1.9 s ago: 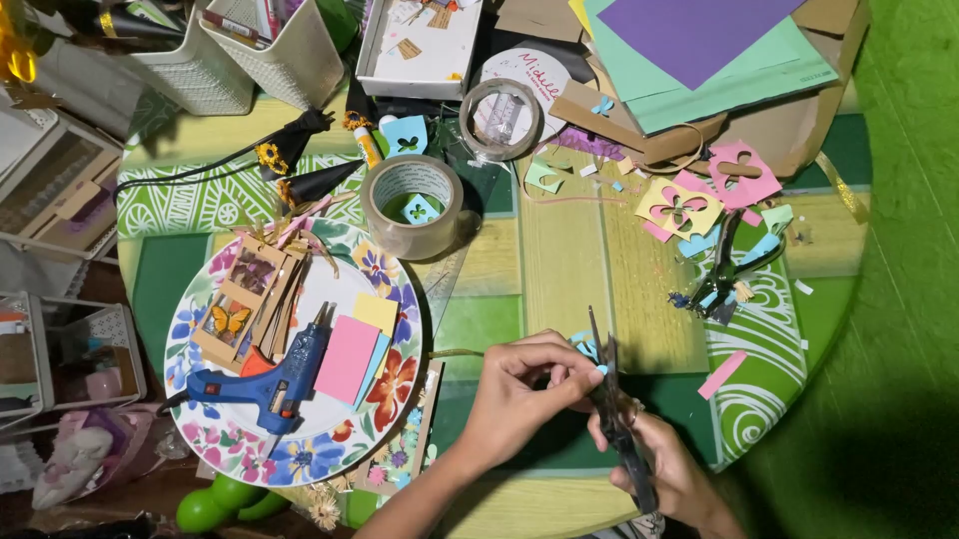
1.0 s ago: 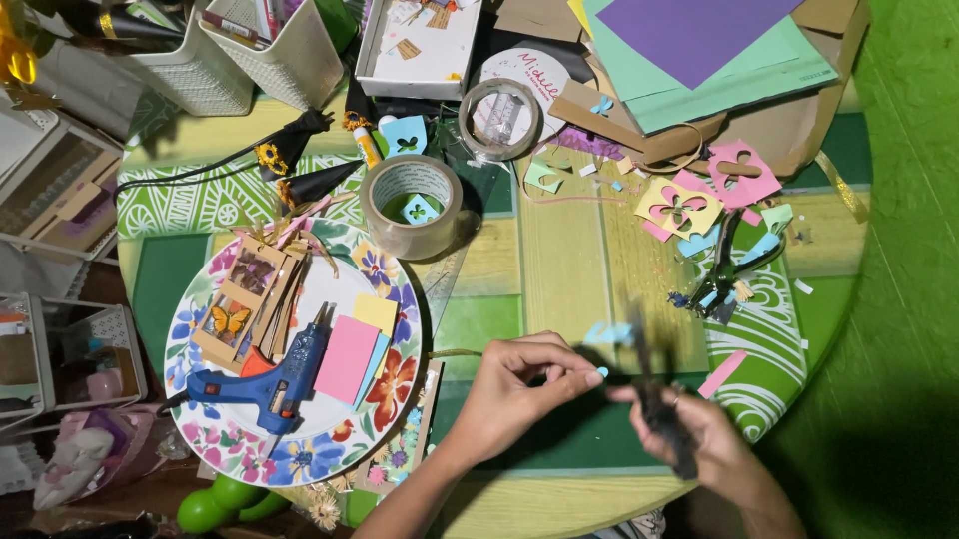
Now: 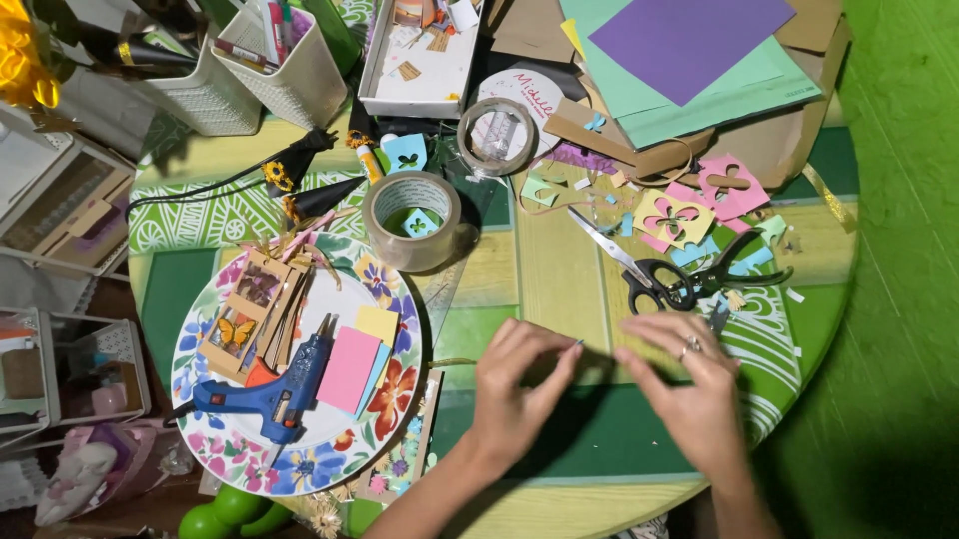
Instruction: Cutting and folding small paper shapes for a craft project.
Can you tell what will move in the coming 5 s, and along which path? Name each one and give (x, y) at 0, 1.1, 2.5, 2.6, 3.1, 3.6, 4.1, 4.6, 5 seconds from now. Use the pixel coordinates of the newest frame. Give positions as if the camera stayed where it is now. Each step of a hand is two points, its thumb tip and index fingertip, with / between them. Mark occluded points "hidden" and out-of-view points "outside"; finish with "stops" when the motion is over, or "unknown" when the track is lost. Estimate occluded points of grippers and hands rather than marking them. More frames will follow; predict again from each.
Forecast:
tiny blue paper flower: (578, 343) (606, 368) (590, 167) (594, 162) (575, 165) (578, 180) (583, 180) (574, 215) (535, 312)
left hand: (582, 351)/(576, 348) (607, 386)/(603, 371) (584, 177)/(589, 171) (585, 165)/(588, 158) (580, 180)/(582, 171) (569, 187)/(575, 176) (574, 186)/(581, 180) (576, 209)/(577, 203) (537, 312)/(536, 309)
right hand: (620, 355)/(623, 325) (615, 380)/(612, 372) (600, 186)/(597, 174) (603, 181)/(604, 173) (580, 193)/(588, 182) (605, 178)/(596, 179) (590, 186)/(587, 182) (582, 208)/(574, 209) (647, 293)/(654, 275)

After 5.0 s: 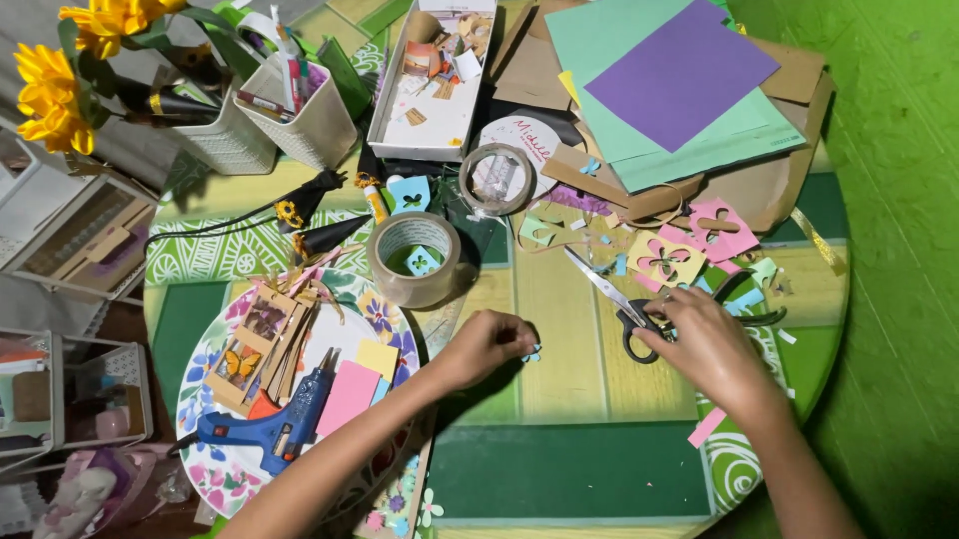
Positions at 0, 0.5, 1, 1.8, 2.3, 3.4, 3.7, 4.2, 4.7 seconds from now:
black-handled scissors: (623, 304) (626, 303) (666, 286) (688, 237) (763, 225) (774, 257) (733, 209) (715, 197) (695, 205)
small blue paper offcut: (619, 265) (619, 265) (619, 265) (651, 220) hidden hidden hidden (599, 234) (605, 233)
light green paper scrap: (538, 231) (538, 231) (567, 208) (632, 234) (635, 244) (611, 259) (611, 261) (590, 246) (641, 280)
left hand: (535, 352)/(534, 349) (527, 312)/(527, 308) (554, 200)/(551, 204) (628, 232)/(634, 227) (621, 229)/(626, 223) (602, 259)/(613, 259) (608, 263)/(617, 259) (589, 257)/(591, 236) (614, 287)/(620, 286)
right hand: (642, 336)/(649, 318) (641, 339)/(656, 324) (682, 332)/(674, 315) (748, 263)/(660, 284) (790, 278)/(703, 275) (697, 305)/(705, 276) (639, 267)/(659, 248) (669, 245)/(683, 228) (665, 253)/(641, 254)

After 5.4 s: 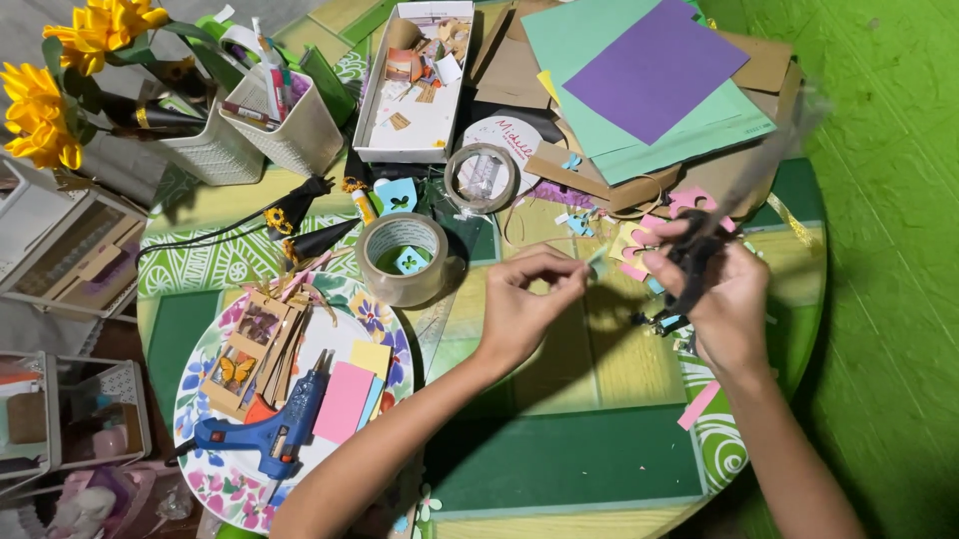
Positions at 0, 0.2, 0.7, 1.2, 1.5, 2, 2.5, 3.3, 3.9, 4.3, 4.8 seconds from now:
black-handled scissors: (725, 210) (728, 234) (744, 233) (756, 229) (741, 263) (738, 240) (731, 239) (753, 263) (742, 261) (761, 255) (754, 249)
light green paper scrap: (598, 258) (607, 244) (619, 251) (627, 265) (628, 273) (626, 262) (631, 270) (633, 285) (625, 280) (636, 283) (648, 292)
left hand: (590, 275)/(590, 268) (587, 270)/(590, 268) (607, 284)/(610, 278) (617, 281)/(617, 275) (618, 281)/(610, 259) (610, 274)/(608, 263) (625, 295)/(617, 269) (616, 295)/(614, 287) (618, 294)/(615, 289) (630, 319)/(628, 303) (638, 322)/(636, 312)
right hand: (639, 257)/(654, 234) (621, 281)/(636, 272) (633, 264)/(652, 261) (643, 267)/(661, 259) (626, 276)/(654, 269) (641, 282)/(646, 265) (646, 281)/(648, 284) (640, 295)/(653, 278) (643, 294)/(649, 282) (654, 291)/(656, 290) (667, 296)/(661, 309)

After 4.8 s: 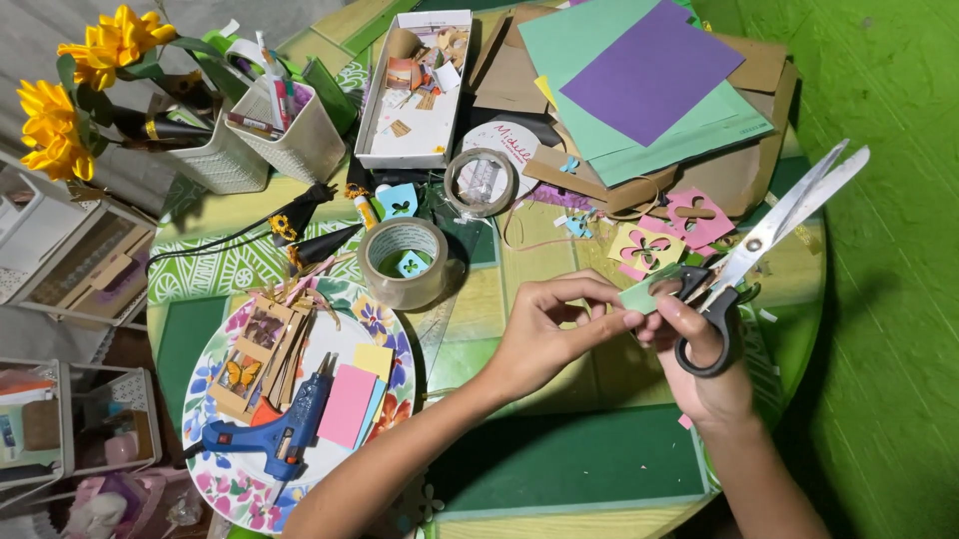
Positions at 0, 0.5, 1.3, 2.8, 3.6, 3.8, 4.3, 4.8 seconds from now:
black-handled scissors: (751, 247) (722, 303) (771, 358) (826, 370) (818, 314) (793, 285) (799, 282) (871, 332)
light green paper scrap: (646, 290) (622, 266) (629, 296) (643, 295) (631, 286) (620, 296) (627, 295) (533, 267)
left hand: (635, 320)/(634, 310) (615, 296)/(606, 307) (624, 318)/(620, 317) (648, 329)/(652, 321) (639, 314)/(632, 251) (653, 306)/(649, 298) (619, 272)/(615, 314) (558, 273)/(534, 279)
right hand: (665, 295)/(660, 308) (643, 380)/(628, 298) (658, 367)/(666, 350) (667, 328)/(697, 330) (665, 318)/(691, 303) (656, 324)/(675, 300) (656, 303)/(678, 298) (767, 336)/(775, 325)

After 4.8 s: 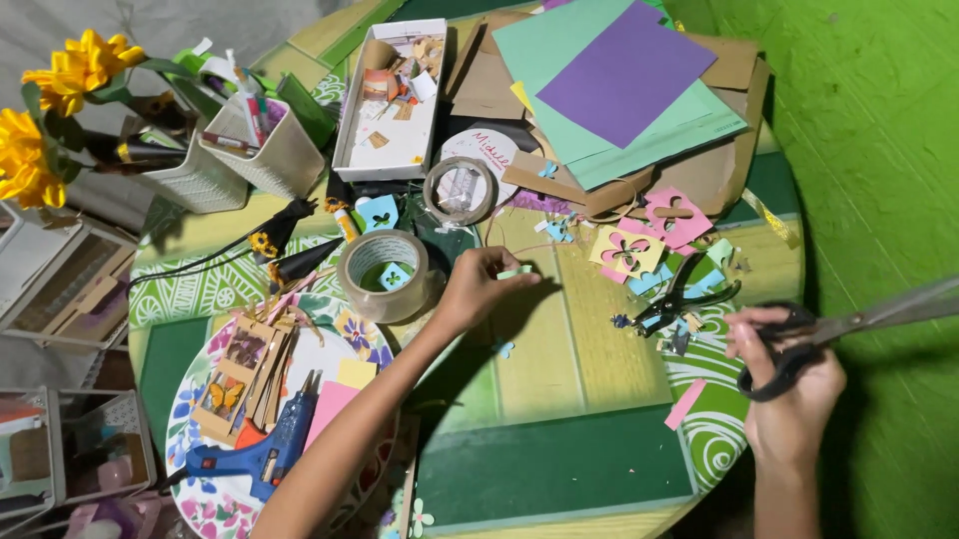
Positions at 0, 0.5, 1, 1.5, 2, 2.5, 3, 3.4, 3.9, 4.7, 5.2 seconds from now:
black-handled scissors: (832, 328) (828, 395) (852, 424) (795, 415) (702, 417) (644, 398) (610, 392) stops
light green paper scrap: (512, 273) (522, 224) stops
yellow paper with flower cutout: (625, 252) (655, 247) (609, 248) (574, 248) stops
pink paper with flower cutout: (676, 216) (676, 216) (676, 216) (694, 231) (616, 231) (557, 350) (591, 417) (609, 428) (624, 410) (649, 243) (650, 244)
left hand: (538, 277)/(514, 285) (633, 265)/(632, 240) (626, 272)/(614, 267) (683, 228)/(713, 190) (610, 236)/(607, 236) (563, 334)/(571, 330) (585, 387)/(602, 380) (618, 431)/(626, 404) (601, 388)/(620, 385) (542, 350)/(545, 342) (516, 474)/(519, 449)
right hand: (743, 333)/(751, 321) (757, 437)/(797, 381) (781, 458)/(810, 417) (756, 464)/(798, 431) (718, 473)/(732, 433) (662, 429)/(667, 406) (631, 412)/(616, 399) (634, 413)/(622, 393) (659, 396)/(652, 381) (678, 251)/(679, 228) (675, 243)/(683, 216)

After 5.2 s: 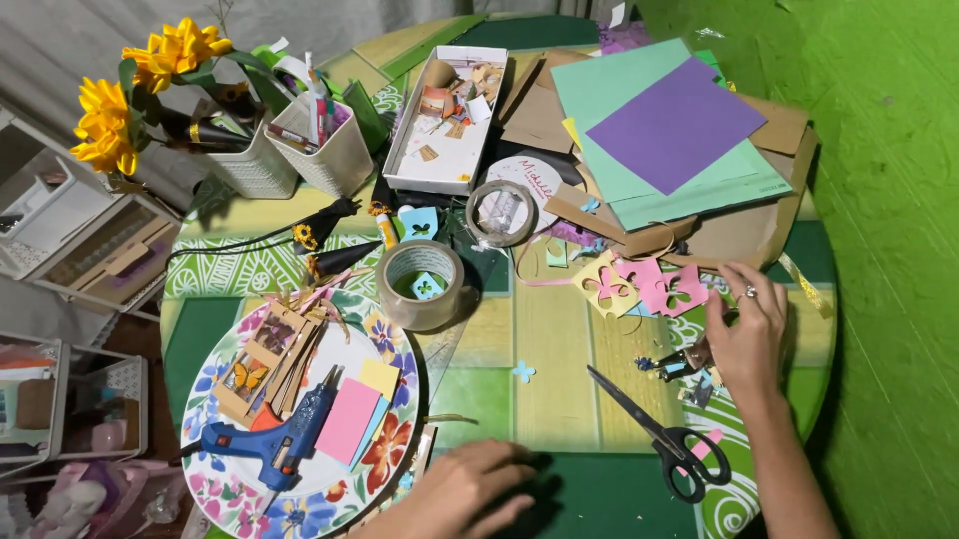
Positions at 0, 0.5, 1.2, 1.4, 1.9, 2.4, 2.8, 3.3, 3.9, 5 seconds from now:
blue paper with butterfly cutout: (418, 223) (419, 223) (557, 288) (618, 400) (634, 451) (617, 442) (617, 457) (629, 450) (674, 348) (694, 312)
left hand: (534, 500)/(537, 475) (404, 211)/(404, 195) (515, 293)/(521, 292) (577, 407)/(578, 402) (618, 467)/(619, 461) (617, 462)/(636, 454) (611, 458)/(631, 454) (607, 455)/(621, 434) (567, 511)/(579, 485) (369, 449)/(345, 392)
right hand: (711, 294)/(722, 268) (716, 296)/(711, 280) (704, 344)/(700, 328) (686, 442)/(663, 386) (651, 456)/(654, 461) (653, 496)/(638, 441) (641, 468)/(658, 422) (648, 460)/(645, 446) (687, 353)/(686, 335) (772, 405)/(768, 390)

